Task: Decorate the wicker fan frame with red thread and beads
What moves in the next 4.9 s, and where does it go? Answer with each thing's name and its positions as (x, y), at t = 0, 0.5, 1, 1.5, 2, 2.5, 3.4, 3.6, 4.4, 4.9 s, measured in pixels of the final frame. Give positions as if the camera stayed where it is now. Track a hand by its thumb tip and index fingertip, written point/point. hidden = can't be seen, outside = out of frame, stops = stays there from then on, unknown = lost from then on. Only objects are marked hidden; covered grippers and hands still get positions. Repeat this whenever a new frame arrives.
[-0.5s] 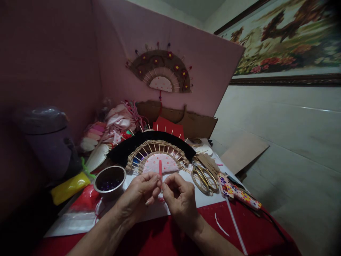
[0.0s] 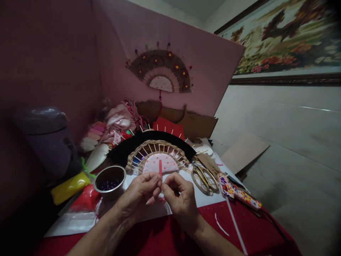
red thread: (161, 194) (161, 194) (161, 194) (161, 194) (161, 194) (161, 195) (161, 195) (161, 195) (165, 200) (163, 198)
left hand: (163, 176)/(161, 183) (163, 177)/(160, 184) (163, 175)/(161, 184) (163, 176)/(160, 184) (163, 177)/(161, 183) (163, 177)/(160, 184) (163, 176)/(160, 183) (163, 175)/(160, 183) (129, 167)/(127, 168) (109, 175)/(113, 183)
right hand: (161, 183)/(165, 193) (161, 184)/(164, 192) (161, 184)/(164, 193) (161, 184)/(163, 192) (161, 184)/(164, 192) (161, 183)/(163, 192) (161, 184)/(163, 191) (160, 184)/(163, 192) (168, 181)/(169, 187) (167, 181)/(167, 189)

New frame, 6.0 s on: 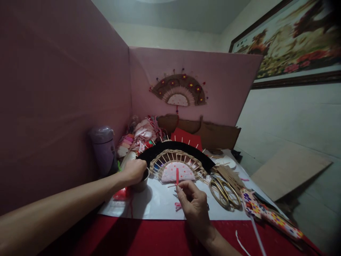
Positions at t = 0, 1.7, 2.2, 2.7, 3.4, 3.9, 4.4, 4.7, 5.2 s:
small bowl of purple beads: (142, 181) (142, 181) (142, 176) (143, 181) (144, 181) (145, 182) (143, 181) (152, 189) (154, 193)
left hand: (142, 173)/(144, 175) (137, 174)/(140, 172) (137, 172)/(137, 176) (137, 179)/(141, 177) (139, 179)/(142, 173) (139, 180)/(143, 177) (144, 186)/(143, 187) (152, 190)/(154, 191) (152, 193)/(152, 186)

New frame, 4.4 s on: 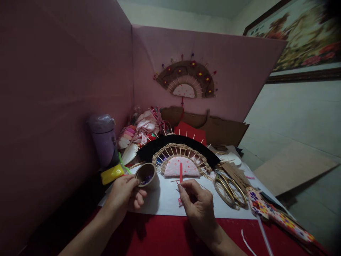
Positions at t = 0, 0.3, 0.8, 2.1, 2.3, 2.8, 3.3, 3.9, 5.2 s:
small bowl of purple beads: (147, 176) (157, 185) (159, 190) (156, 186) (157, 187) (163, 178) (164, 179) (160, 179) (163, 176)
red thread: (180, 201) (181, 201) (180, 200) (181, 200) (181, 200) (186, 199) stops
left hand: (146, 180)/(145, 181) (156, 185)/(157, 185) (155, 188)/(154, 180) (151, 183)/(150, 175) (150, 182)/(154, 174) (158, 168)/(164, 167) (161, 176)/(159, 168) (151, 173)/(158, 166) (150, 170)/(156, 161)
right hand: (180, 188)/(180, 194) (180, 188)/(180, 193) (180, 187)/(180, 191) (181, 188)/(180, 191) (180, 187)/(180, 191) (186, 180)/(186, 186) (190, 176)/(191, 183) stops

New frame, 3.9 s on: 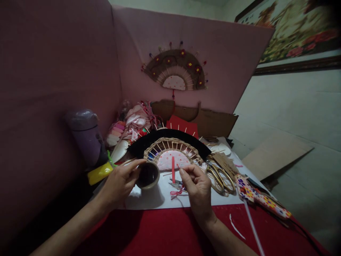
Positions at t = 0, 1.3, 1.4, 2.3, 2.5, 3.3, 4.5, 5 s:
small bowl of purple beads: (148, 176) (149, 172) (149, 171) (136, 163) stops
red thread: (177, 191) (177, 192) (177, 192) (178, 184) (179, 178) (179, 160) (179, 157) (181, 160)
left hand: (140, 169)/(148, 163) (139, 167)/(145, 157) (138, 166)/(144, 157) (182, 195)/(183, 174) (174, 177)/(173, 186) unknown
right hand: (180, 169)/(182, 175) (179, 171)/(181, 177) (179, 171)/(181, 177) (181, 165)/(185, 171) (187, 160)/(187, 165) (183, 161)/(186, 165) (188, 158)/(190, 162) (194, 155)/(194, 160)

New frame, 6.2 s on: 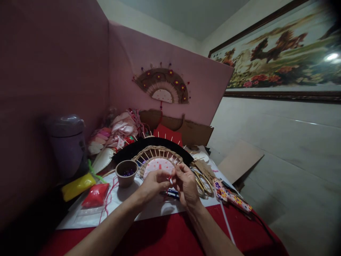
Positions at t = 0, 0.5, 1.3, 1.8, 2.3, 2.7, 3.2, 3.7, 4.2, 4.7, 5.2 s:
small bowl of purple beads: (126, 173) (126, 173) (126, 173) (126, 173) (126, 173) (134, 173) (150, 185) (150, 186) (149, 191) (148, 194) (149, 194)
red thread: (172, 181) (173, 180) (171, 184) (172, 185) (170, 188) (167, 196) (163, 199) (162, 204) (160, 206) (160, 210) (161, 211)
left hand: (175, 184)/(173, 179) (175, 185)/(171, 183) (173, 180)/(176, 178) (176, 181)/(179, 183) (156, 170)/(159, 172) (125, 188)/(133, 190) (131, 208)/(139, 201) (128, 214)/(140, 204) (126, 192)/(129, 191) (132, 198)/(142, 194) (140, 194)/(144, 199)
right hand: (176, 166)/(177, 170) (176, 166)/(177, 169) (177, 165)/(177, 169) (176, 166)/(176, 170) (175, 167)/(175, 171) (167, 170)/(169, 176) (159, 181)/(162, 189) (159, 187)/(162, 199) (154, 187)/(160, 200) (153, 192)/(159, 204) (153, 190)/(160, 203)

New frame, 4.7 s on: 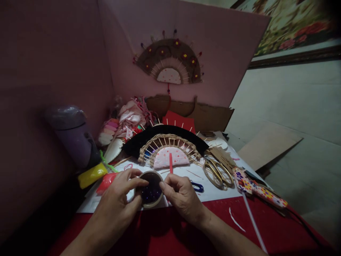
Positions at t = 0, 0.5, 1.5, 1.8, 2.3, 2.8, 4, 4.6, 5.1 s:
left hand: (139, 188)/(150, 185) (148, 184)/(152, 189) (151, 186)/(151, 192) (151, 191)/(155, 195) (148, 182)/(153, 187) (145, 186)/(154, 187) (138, 185)/(150, 184) (138, 193)/(151, 197) (135, 184)/(146, 186)

